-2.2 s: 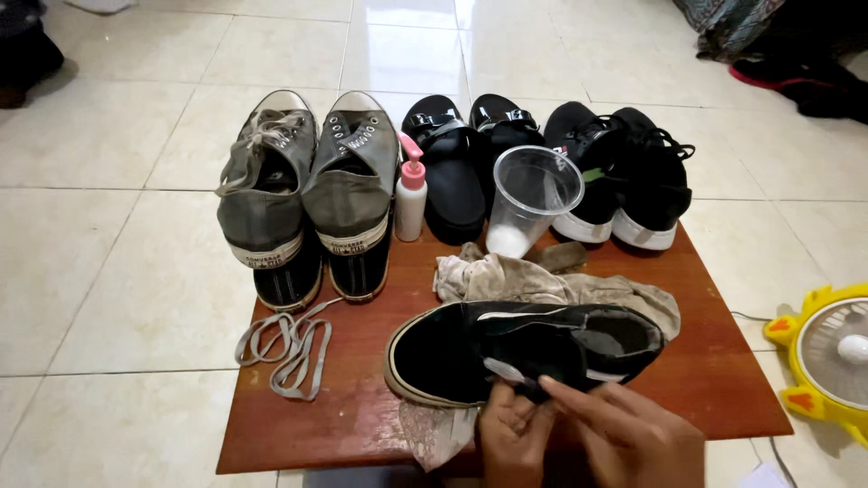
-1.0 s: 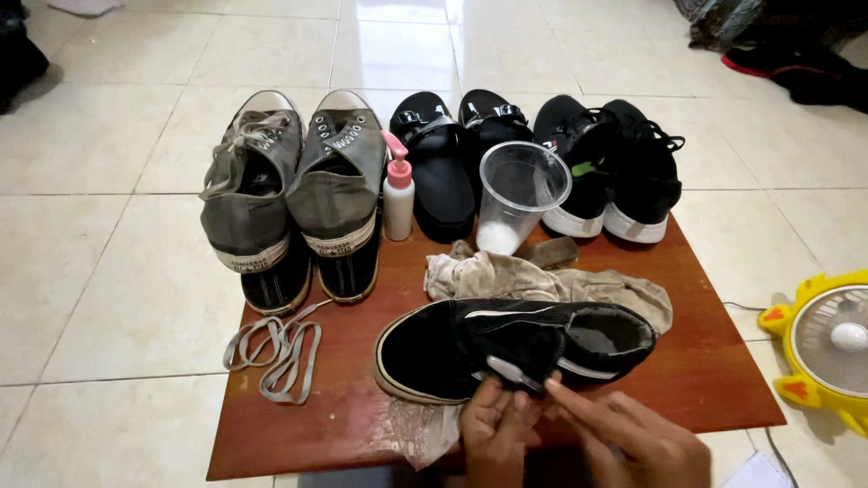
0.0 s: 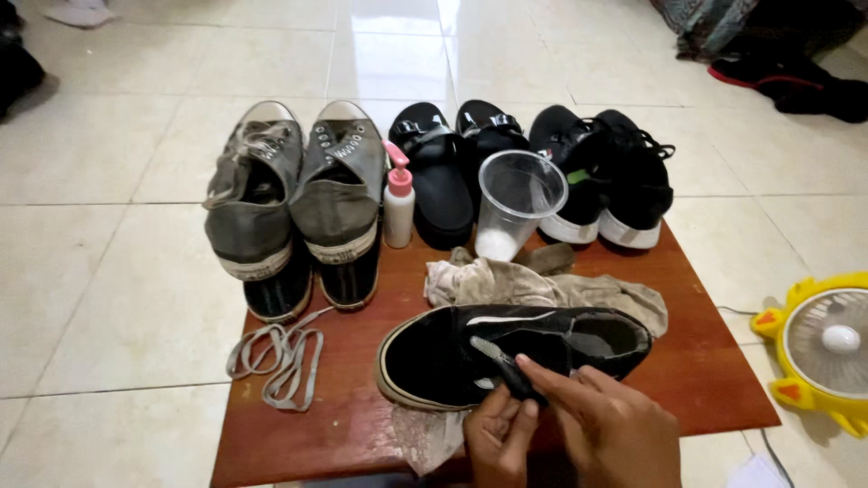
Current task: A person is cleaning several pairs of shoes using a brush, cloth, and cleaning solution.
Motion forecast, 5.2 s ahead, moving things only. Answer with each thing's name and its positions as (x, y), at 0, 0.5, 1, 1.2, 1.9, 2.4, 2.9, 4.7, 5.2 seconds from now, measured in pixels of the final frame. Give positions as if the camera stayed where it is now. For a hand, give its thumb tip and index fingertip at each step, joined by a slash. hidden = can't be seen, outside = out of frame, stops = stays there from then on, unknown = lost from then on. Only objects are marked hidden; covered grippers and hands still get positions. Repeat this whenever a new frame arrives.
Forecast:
toothbrush: (513, 362) (575, 371) (577, 380) (526, 362) (569, 376) (552, 373) (562, 356) (498, 388) (521, 370)
left hand: (533, 404)/(541, 377) (540, 403)/(548, 387) (535, 408)/(530, 376) (529, 414)/(520, 368) (522, 415)/(517, 371) (520, 411)/(515, 370) (522, 399)/(516, 391) (443, 386)/(445, 356) (466, 346)/(452, 354)
right hand: (568, 402)/(530, 353) (632, 424)/(590, 364) (634, 429)/(598, 369) (575, 399)/(544, 353) (619, 414)/(587, 367) (595, 411)/(568, 368) (581, 396)/(573, 353) (520, 390)/(516, 381) (531, 394)/(526, 371)

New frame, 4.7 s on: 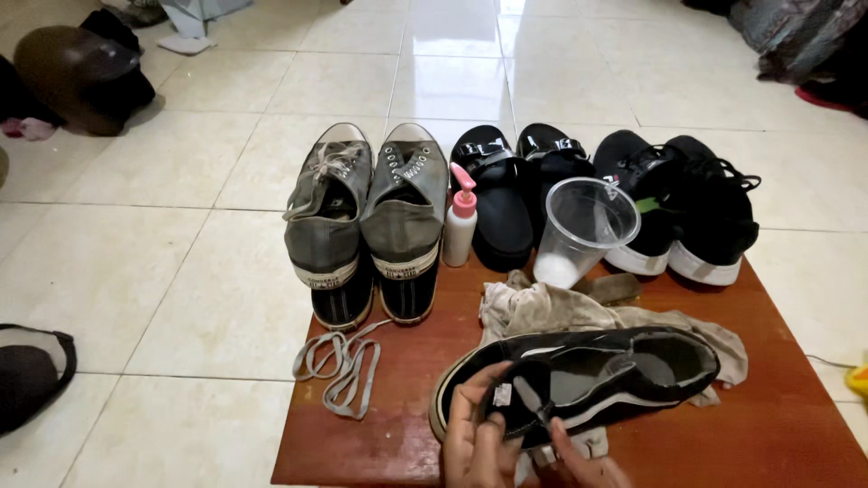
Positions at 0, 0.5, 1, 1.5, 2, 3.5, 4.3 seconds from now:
toothbrush: (547, 418) (572, 401) (549, 407) (555, 422) (559, 409) (576, 404) (609, 379)
left hand: (497, 411)/(499, 380) (524, 373)/(508, 380) (488, 398)/(499, 406) (482, 392)/(497, 386) (479, 395)/(493, 392) (474, 393)/(488, 386) (485, 397)/(502, 393)
right hand: (570, 422)/(567, 412) (584, 429)/(578, 403) (575, 423)/(553, 406) (572, 456)/(586, 432) (563, 447)/(553, 405) (597, 449)/(574, 410) (639, 432)/(619, 388)

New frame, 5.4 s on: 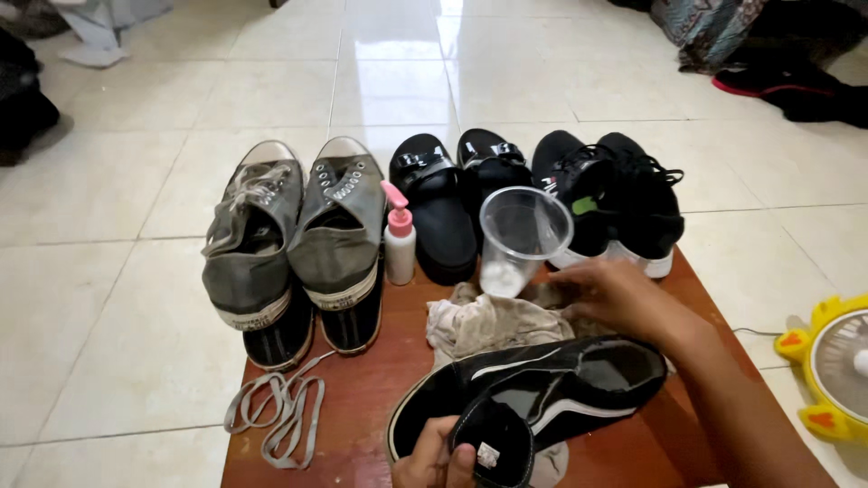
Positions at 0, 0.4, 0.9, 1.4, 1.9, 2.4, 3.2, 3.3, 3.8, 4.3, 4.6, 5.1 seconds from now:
wooden shoe brush: (553, 293) (559, 293) (528, 471) (489, 468) (528, 425) (551, 394) (608, 412) (640, 414) (547, 426) (569, 399) (556, 398) (542, 389)
left hand: (465, 439)/(478, 432) (506, 451)/(509, 413) (459, 422)/(468, 428) (455, 430)/(464, 434) (455, 433)/(467, 425) (460, 433)/(468, 434) (497, 435)/(510, 406) (520, 414)/(517, 386) (512, 361)/(531, 342) (492, 363)/(503, 323) (491, 370)/(503, 329) (417, 365)/(509, 345)
right hand: (573, 310)/(548, 282) (581, 313)/(563, 283) (563, 479)/(522, 444) outside/(491, 449) (556, 461)/(522, 432) (567, 426)/(530, 416) (614, 440)/(606, 399) (645, 426)/(636, 392) (546, 459)/(561, 408) (575, 410)/(577, 397) (576, 407)/(576, 397) (560, 420)/(557, 390)

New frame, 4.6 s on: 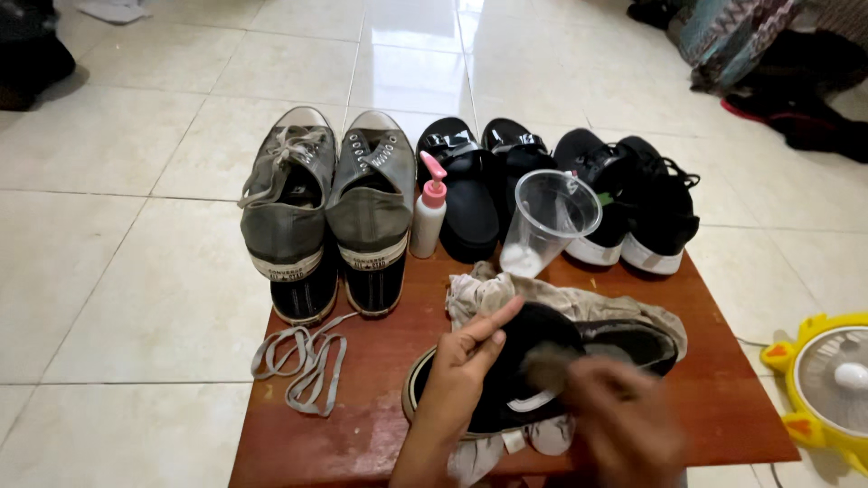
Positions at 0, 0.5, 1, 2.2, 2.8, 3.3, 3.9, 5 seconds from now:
black sneaker with white stripe: (540, 369) (539, 375) (537, 379) (546, 373) (552, 374) (556, 377) stops
wooden shoe brush: (559, 373) (553, 356) (550, 348) (584, 391) (481, 419) (487, 435) (505, 432) (465, 401)
left hand: (507, 334)/(520, 299) (444, 320)/(527, 312) (436, 320)/(523, 315) (469, 443)/(437, 322) (467, 439)/(442, 347) (460, 438)/(449, 348) (468, 448)/(454, 350) (461, 442)/(446, 343)
right hand: (578, 381)/(578, 373) (568, 386)/(570, 356) (567, 365)/(572, 343) (582, 413)/(601, 375) (475, 425)/(481, 391) (474, 440)/(483, 417) (492, 434)/(504, 407) (464, 412)/(473, 384)

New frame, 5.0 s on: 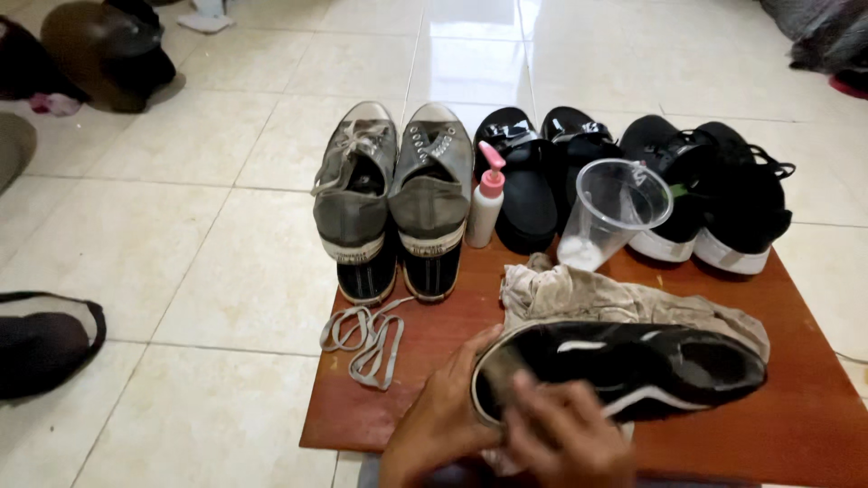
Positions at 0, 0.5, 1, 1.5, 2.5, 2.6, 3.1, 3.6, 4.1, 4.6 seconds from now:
black sneaker with white stripe: (617, 370) (617, 368) (610, 362) (608, 371) (593, 365) (594, 364) (586, 372) (606, 358) stops
wooden shoe brush: (515, 386) (541, 371) (512, 394) (593, 400) (562, 427) (620, 406) (662, 400) (595, 418) (597, 410) (695, 397)
left hand: (510, 426)/(498, 330) (523, 429)/(501, 329) (509, 421)/(497, 330) (521, 443)/(497, 335) (517, 437)/(487, 331) (517, 438)/(486, 330) (516, 437)/(486, 329) (574, 412)/(568, 356) (555, 372)/(563, 376) (560, 380)/(566, 376)
right hand: (515, 397)/(525, 370) (526, 385)/(528, 358) (518, 416)/(523, 392) (582, 422)/(598, 393) (581, 433)/(596, 422) (605, 419)/(615, 413) (621, 412)/(654, 400) (603, 425)/(631, 409) (601, 422)/(630, 398) (653, 405)/(695, 389)

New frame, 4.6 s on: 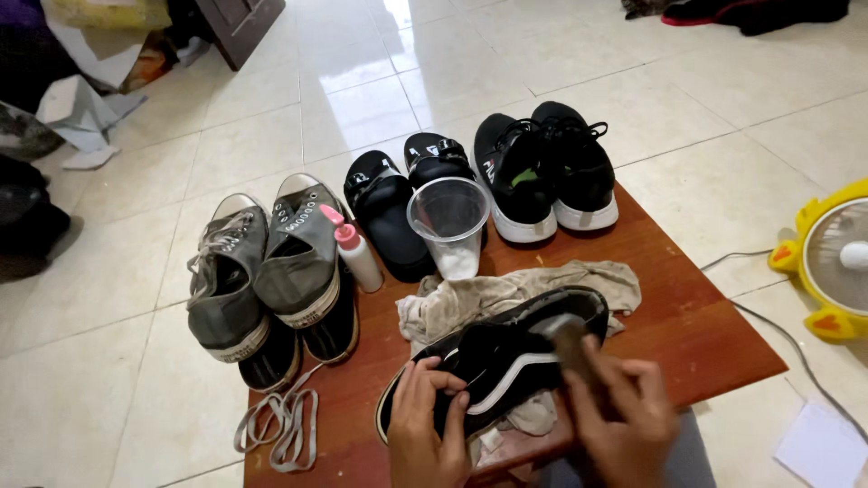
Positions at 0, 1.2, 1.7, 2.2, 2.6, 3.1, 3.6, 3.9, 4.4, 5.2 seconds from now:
wooden shoe brush: (580, 363) (608, 366) (565, 382) (564, 361) (539, 385) (568, 366) (612, 348) (571, 366) (614, 349) (612, 340)
left hand: (456, 398)/(460, 392) (491, 384)/(493, 380) (482, 380)/(490, 381) (500, 369)/(504, 355) (513, 357)/(518, 362) (511, 358)/(512, 354) stops
right hand: (554, 383)/(574, 357) (571, 381)/(602, 354) (550, 388)/(579, 356) (552, 377)/(575, 325) (528, 394)/(549, 340) (554, 378)/(582, 326) (573, 369)/(610, 315) (563, 377)/(587, 329) (577, 366)/(606, 314) (587, 362)/(613, 307)

